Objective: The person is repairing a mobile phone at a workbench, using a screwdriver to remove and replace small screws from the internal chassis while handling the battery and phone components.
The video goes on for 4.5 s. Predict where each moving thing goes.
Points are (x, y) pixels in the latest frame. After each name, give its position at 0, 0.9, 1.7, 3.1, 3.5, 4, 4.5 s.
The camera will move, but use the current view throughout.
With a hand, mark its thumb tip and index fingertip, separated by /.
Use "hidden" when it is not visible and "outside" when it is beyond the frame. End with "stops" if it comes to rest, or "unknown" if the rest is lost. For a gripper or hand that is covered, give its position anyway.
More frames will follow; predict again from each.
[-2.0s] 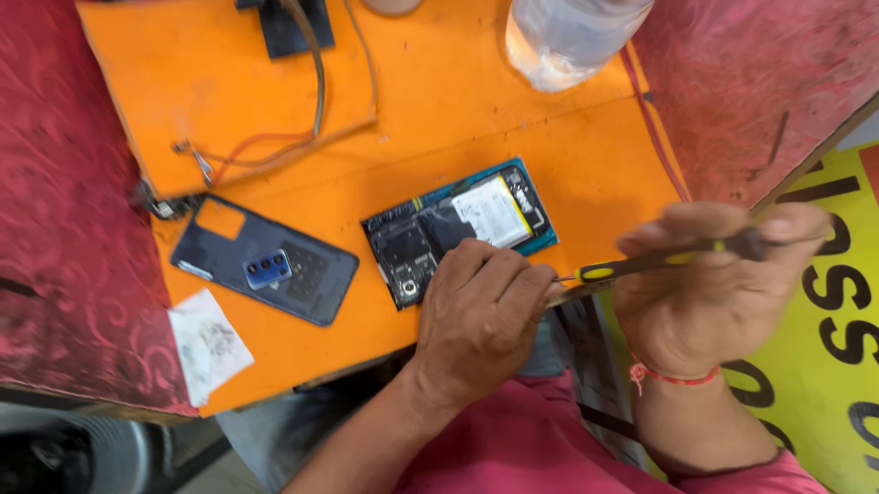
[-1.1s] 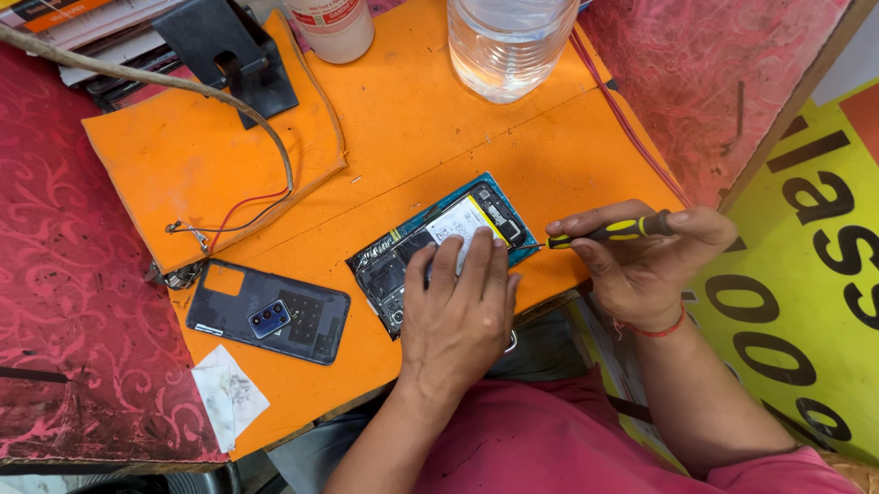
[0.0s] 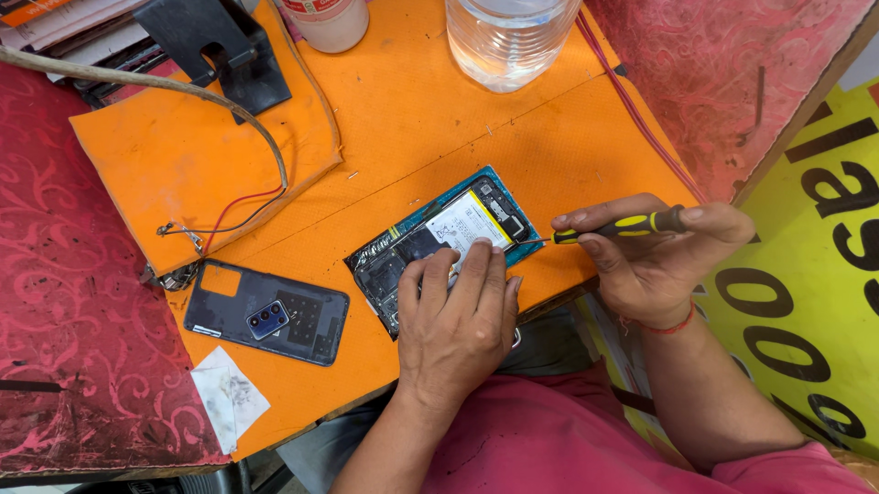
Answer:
yellow and black screwdriver: (613, 228) (613, 223) (611, 223) (546, 204) (546, 232) (558, 227) (550, 208)
left hand: (513, 281)/(493, 247) (510, 280)/(492, 247) (510, 278)/(490, 245) (502, 279)/(480, 245) (498, 279)/(478, 251) stops
right hand: (589, 236)/(672, 209) (588, 228)/(663, 205) (586, 226)/(663, 205) (530, 228)/(583, 178) (523, 241)/(557, 202) (543, 230)/(585, 192) (534, 226)/(586, 187)

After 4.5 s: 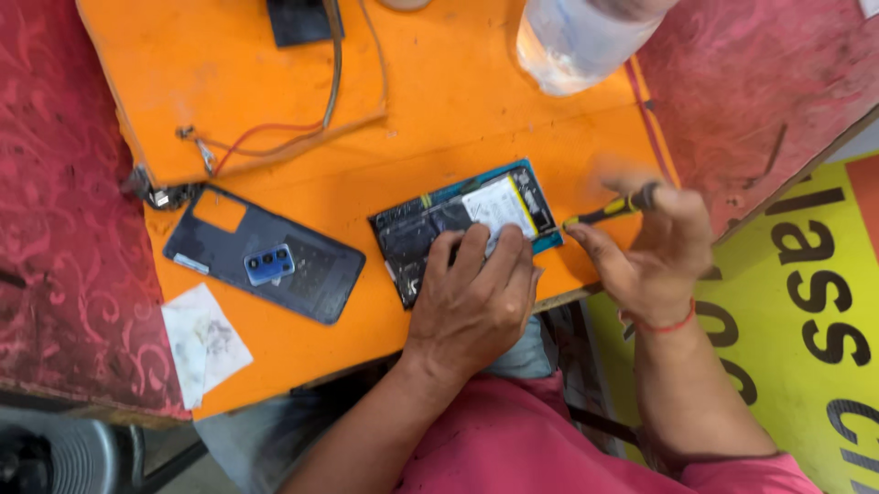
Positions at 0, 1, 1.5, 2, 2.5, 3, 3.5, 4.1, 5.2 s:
yellow and black screwdriver: (604, 211) (605, 215) (610, 213) (609, 211) (651, 172) (326, 241) (321, 231) (334, 217) (326, 234)
left hand: (534, 270)/(520, 246) (539, 279)/(526, 242) (539, 277)/(526, 246) (541, 276)/(528, 242) (503, 343)/(491, 333) (239, 346)/(233, 319) (234, 344)/(242, 318) (242, 339)/(252, 315) (250, 338)/(259, 321)
right hand: (574, 228)/(659, 194) (572, 231)/(659, 205) (584, 225)/(673, 193) (579, 228)/(664, 197) (616, 212)/(666, 168) (336, 259)/(331, 235) (335, 248)/(329, 229) (333, 233)/(334, 213) (344, 235)/(321, 224)

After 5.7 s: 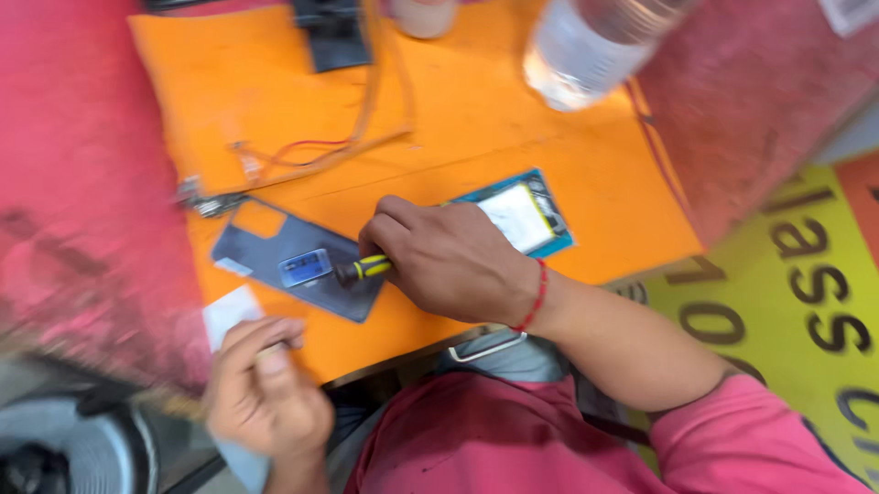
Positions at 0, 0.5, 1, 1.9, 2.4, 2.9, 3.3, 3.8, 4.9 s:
yellow and black screwdriver: (374, 265) (627, 205) (614, 209) (782, 169) (689, 179) (679, 193) (661, 198) (653, 189) (647, 171)
left hand: (275, 348)/(284, 324) (485, 290)/(470, 268) (477, 279)/(459, 255) (499, 294)/(486, 243) (526, 318)/(510, 249) (525, 320)/(510, 250) (525, 322)/(511, 253) (523, 321)/(509, 253) (387, 313)/(365, 288)
right hand: (411, 267)/(398, 250) (597, 213)/(599, 202) (596, 219)/(589, 200) (731, 152)/(708, 158) (657, 184)/(767, 164) (637, 196)/(737, 181) (625, 213)/(717, 181) (614, 201)/(696, 164) (629, 178)/(645, 154)

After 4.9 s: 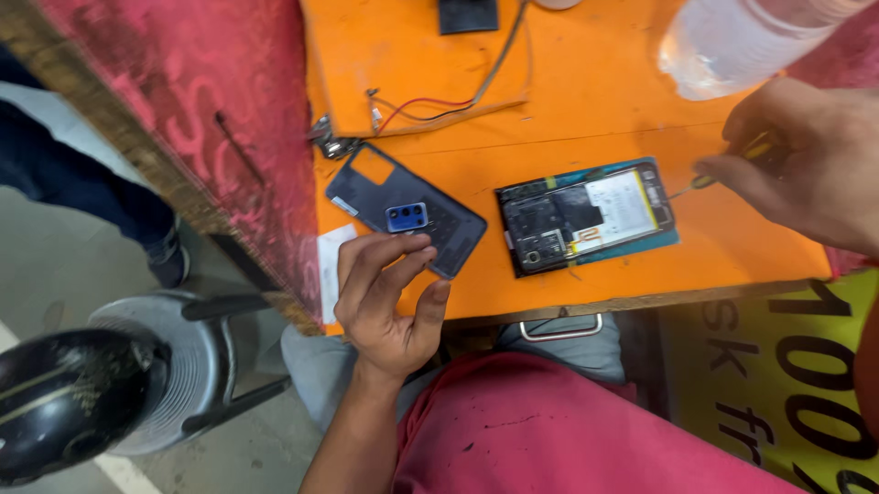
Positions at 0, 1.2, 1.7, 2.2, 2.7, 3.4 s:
yellow and black screwdriver: (736, 159) hidden hidden (522, 230) hidden hidden
left hand: (450, 278)/(430, 253) (367, 294)/(377, 262) (374, 296)/(382, 264) (384, 298)/(387, 265) (386, 288)/(389, 258) (387, 286)/(389, 258)
right hand: (714, 166)/(737, 141) (417, 232)/(430, 232) (431, 220)/(441, 223) (429, 229)/(438, 224) (644, 181)/(658, 171) (648, 189)/(643, 175)

